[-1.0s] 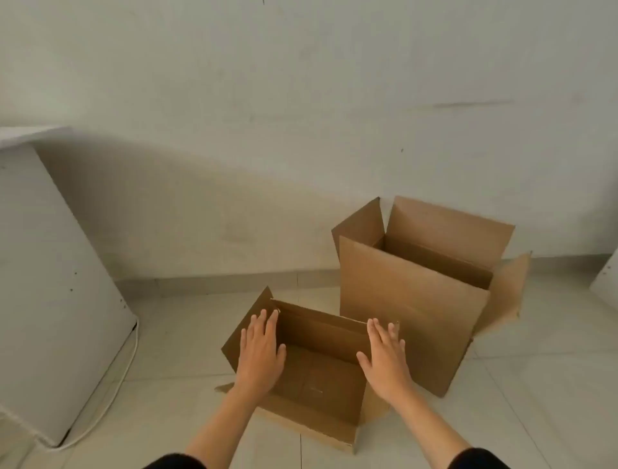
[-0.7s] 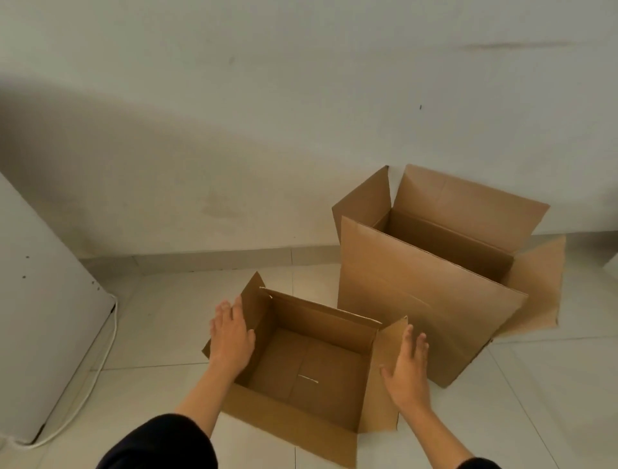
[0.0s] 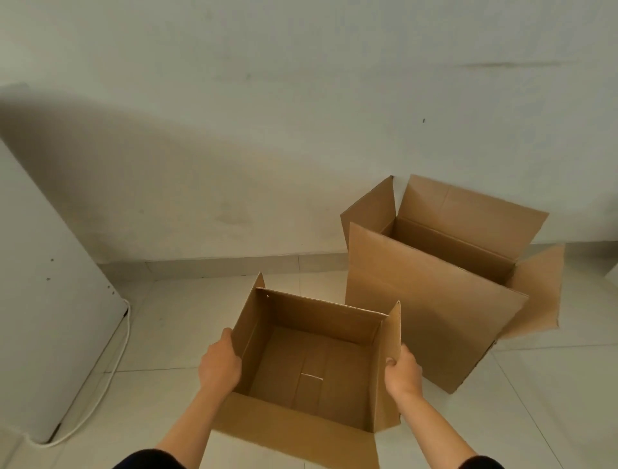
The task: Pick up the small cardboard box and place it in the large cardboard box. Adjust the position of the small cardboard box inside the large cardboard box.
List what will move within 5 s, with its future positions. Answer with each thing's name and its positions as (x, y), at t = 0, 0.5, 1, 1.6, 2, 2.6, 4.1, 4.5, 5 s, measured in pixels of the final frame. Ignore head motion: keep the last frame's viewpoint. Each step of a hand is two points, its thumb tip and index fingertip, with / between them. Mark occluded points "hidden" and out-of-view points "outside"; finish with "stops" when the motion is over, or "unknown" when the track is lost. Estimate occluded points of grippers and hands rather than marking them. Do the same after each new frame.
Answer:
small cardboard box: (309, 369) (294, 311) (425, 212) (491, 202) (476, 229) (477, 260) (474, 284) (493, 292) (555, 323)
large cardboard box: (446, 276) (446, 276) (446, 276) (446, 276) (446, 276) (446, 276) (451, 277) (476, 285) (539, 321)
left hand: (225, 352)/(230, 331) (155, 313)/(148, 270) (251, 185)/(249, 132) (393, 141)/(399, 128) (395, 181)/(399, 171) (436, 239)/(433, 230) (469, 288)/(431, 264) (467, 294)/(429, 267) (494, 322)/(484, 308)
right hand: (394, 359)/(402, 343) (414, 288)/(429, 262) (604, 200)/outside outside (589, 241)/(592, 233) (536, 264)/(533, 247) (559, 293)/(533, 289) (601, 362)/(587, 341) (617, 383)/(585, 364)

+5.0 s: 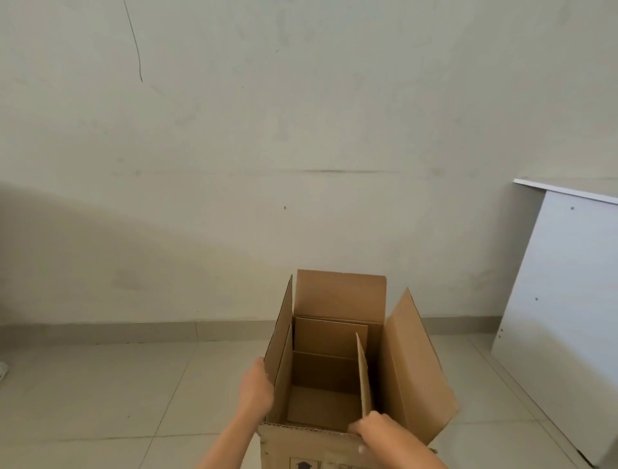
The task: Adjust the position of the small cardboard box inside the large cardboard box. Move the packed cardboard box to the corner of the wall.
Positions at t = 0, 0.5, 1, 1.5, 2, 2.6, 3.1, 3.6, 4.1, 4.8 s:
small cardboard box: (323, 379) (371, 361) (408, 345) (413, 351) (423, 345) (497, 339) (525, 327) (489, 321) (480, 306) (502, 311)
large cardboard box: (343, 382) (382, 369) (420, 373) (424, 370) (438, 362) (512, 350) (549, 344) (508, 331) (501, 323) (520, 322)
left hand: (259, 375)/(264, 363) (311, 367)/(307, 352) (356, 351)/(353, 349) (361, 352)/(362, 354) (380, 341)/(372, 331) (451, 340)/(442, 333) (572, 382)/(541, 340) (511, 380)/(503, 363) (523, 332)/(512, 314) (460, 317)/(451, 314)
right hand: (359, 439)/(347, 422) (423, 410)/(413, 397) (455, 382)/(454, 370) (513, 355)/(514, 345) (521, 341)/(521, 342) (586, 336)/(590, 341) (579, 378)/(552, 334) (550, 374)/(536, 361) (537, 348)/(525, 342) (563, 352)/(551, 348)

